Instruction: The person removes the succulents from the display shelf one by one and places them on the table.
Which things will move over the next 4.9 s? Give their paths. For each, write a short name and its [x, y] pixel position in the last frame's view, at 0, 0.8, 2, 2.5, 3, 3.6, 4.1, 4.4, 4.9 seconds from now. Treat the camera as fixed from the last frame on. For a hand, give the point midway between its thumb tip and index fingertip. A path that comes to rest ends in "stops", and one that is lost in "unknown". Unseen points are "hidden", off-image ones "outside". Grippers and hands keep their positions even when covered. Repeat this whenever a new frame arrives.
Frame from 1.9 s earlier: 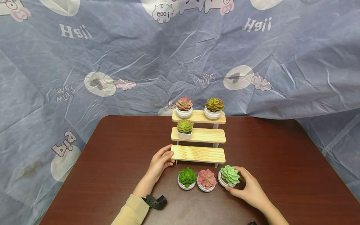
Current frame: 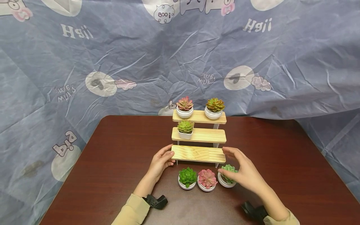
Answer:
right hand: [225, 160] [217, 150] [204, 138] [200, 133] [196, 132] [194, 129] [193, 129] [193, 130] [196, 132]

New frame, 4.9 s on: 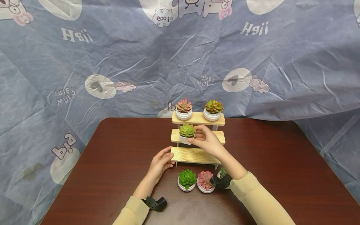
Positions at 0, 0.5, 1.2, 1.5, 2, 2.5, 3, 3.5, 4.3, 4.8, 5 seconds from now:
yellow-green succulent in angular white pot: [187, 134] [193, 137] [201, 142] [203, 143] [209, 144] [216, 144] [224, 146] [230, 149] [239, 154] [241, 157] [242, 158]
right hand: [195, 134] [201, 138] [208, 143] [211, 144] [216, 145] [225, 145] [232, 147] [239, 150] [248, 156] [250, 159] [251, 160]

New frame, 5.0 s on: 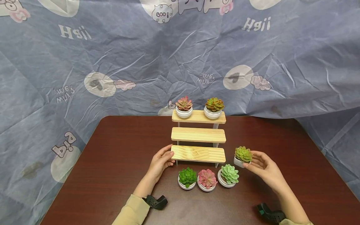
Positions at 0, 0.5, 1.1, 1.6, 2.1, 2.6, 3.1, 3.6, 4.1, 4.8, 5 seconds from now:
right hand: [251, 158] [251, 162] [250, 164] [250, 164] [250, 164] [250, 162] [249, 158] [247, 153] [245, 146] [241, 134] [239, 132]

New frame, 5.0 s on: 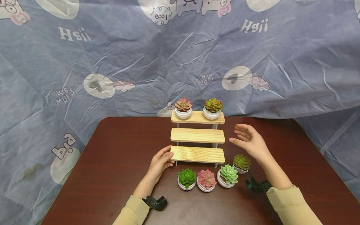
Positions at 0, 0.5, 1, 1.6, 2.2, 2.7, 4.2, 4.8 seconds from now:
red-tipped green succulent in round white pot: [213, 109] [213, 109] [213, 109] [213, 109] [213, 109] [213, 109] [216, 111] [222, 115]
right hand: [238, 132] [234, 126] [231, 120] [227, 116] [223, 113] [220, 112] [219, 112] [226, 116]

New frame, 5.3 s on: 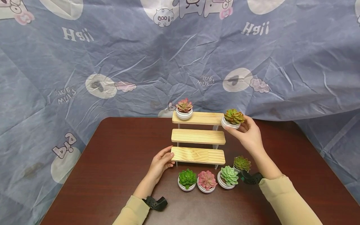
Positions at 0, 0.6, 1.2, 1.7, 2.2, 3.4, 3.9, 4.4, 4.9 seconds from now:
red-tipped green succulent in round white pot: [232, 120] [240, 126] [244, 133] [247, 139] [248, 144] [248, 149] stops
right hand: [236, 121] [243, 127] [249, 134] [252, 141] [254, 145] [253, 150] [253, 150] [254, 146] [253, 138]

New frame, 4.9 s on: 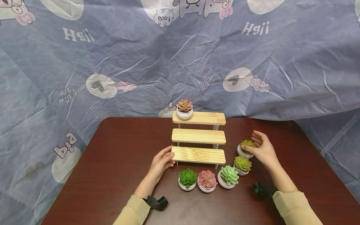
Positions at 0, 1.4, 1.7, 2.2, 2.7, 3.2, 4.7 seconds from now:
right hand: [253, 138] [230, 119] [225, 118] [218, 116] [211, 115] [204, 114] [192, 112]

